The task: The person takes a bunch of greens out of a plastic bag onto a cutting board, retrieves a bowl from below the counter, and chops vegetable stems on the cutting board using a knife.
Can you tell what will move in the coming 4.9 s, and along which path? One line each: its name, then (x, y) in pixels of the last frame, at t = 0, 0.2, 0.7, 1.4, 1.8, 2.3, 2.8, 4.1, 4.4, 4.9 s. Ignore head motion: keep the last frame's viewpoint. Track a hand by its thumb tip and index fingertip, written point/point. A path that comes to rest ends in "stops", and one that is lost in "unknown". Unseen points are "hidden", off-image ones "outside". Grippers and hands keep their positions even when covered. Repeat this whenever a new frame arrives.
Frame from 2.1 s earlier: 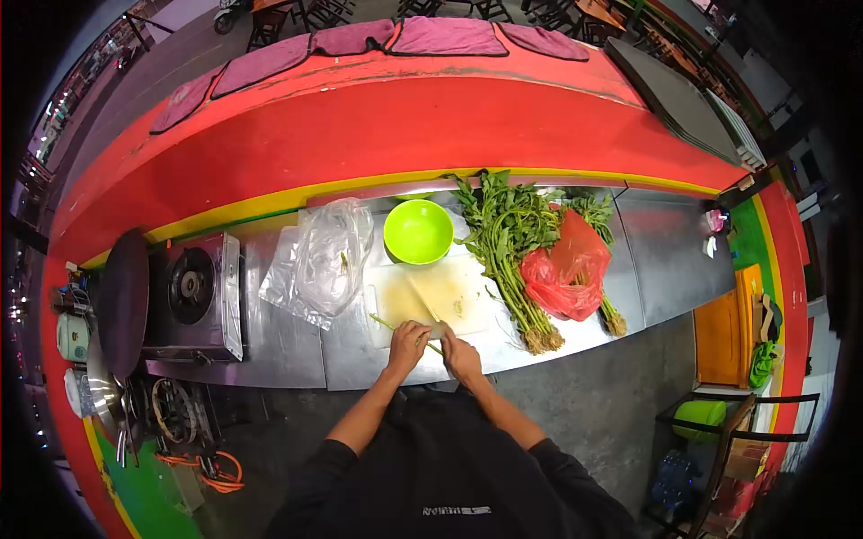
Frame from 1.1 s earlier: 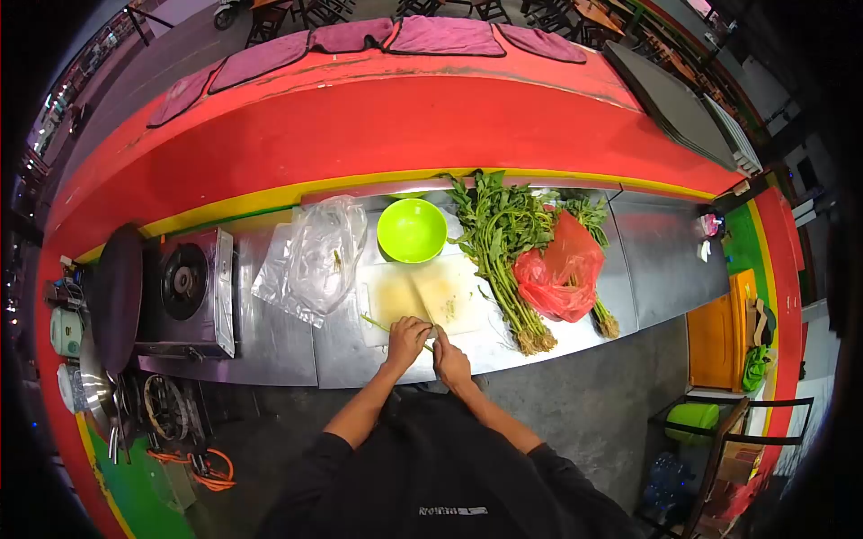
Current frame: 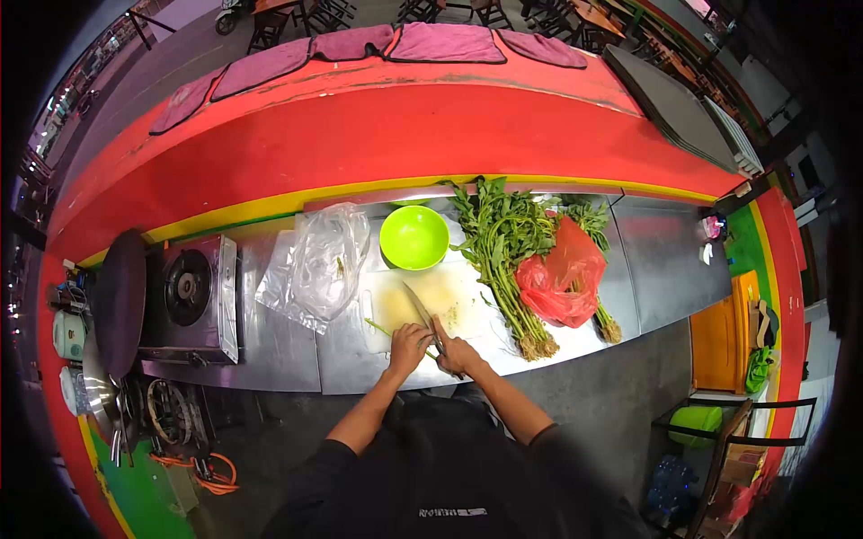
kitchen knife: (423, 314) (426, 309) (424, 317) (420, 315) (418, 313) (428, 313) (436, 328) (431, 327) (427, 318) (426, 318)
right hand: (441, 357)/(437, 315) (442, 356)/(438, 315) (439, 362)/(433, 319) (428, 356)/(427, 310) (437, 351)/(427, 305) (437, 352)/(440, 311) (442, 358)/(451, 350) (444, 355)/(444, 349) (441, 344)/(441, 340) (441, 345)/(440, 341)

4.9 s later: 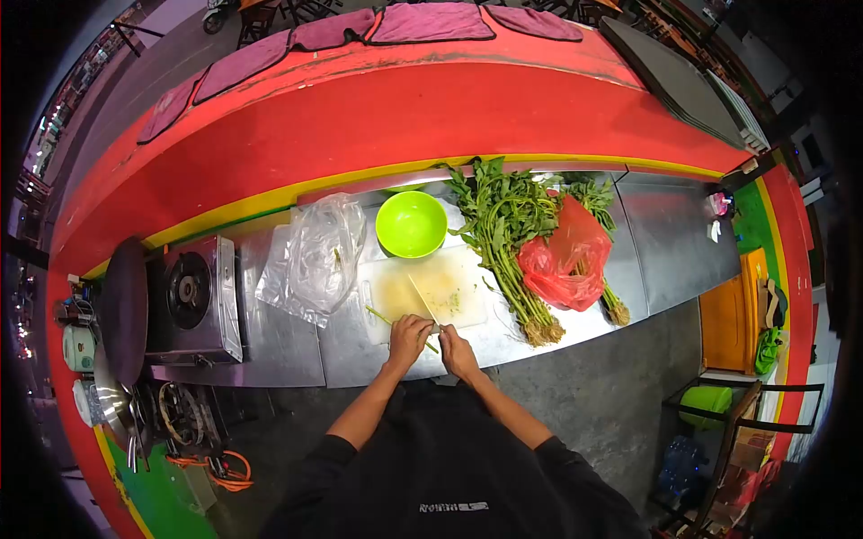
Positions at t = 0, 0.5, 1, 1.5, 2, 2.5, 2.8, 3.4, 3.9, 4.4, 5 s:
kitchen knife: (426, 307) (427, 307) (424, 305) (420, 303) (420, 303) (418, 304) (423, 310) (422, 310) (421, 310) (420, 311) (447, 299)
right hand: (442, 334)/(442, 330) (440, 334)/(442, 331) (438, 330)/(440, 329) (434, 326)/(435, 324) (434, 326)/(435, 325) (433, 327)/(435, 326) (436, 333)/(439, 331) (435, 334)/(438, 332) (434, 334)/(438, 332) (441, 334)/(442, 331) (462, 326)/(463, 324)

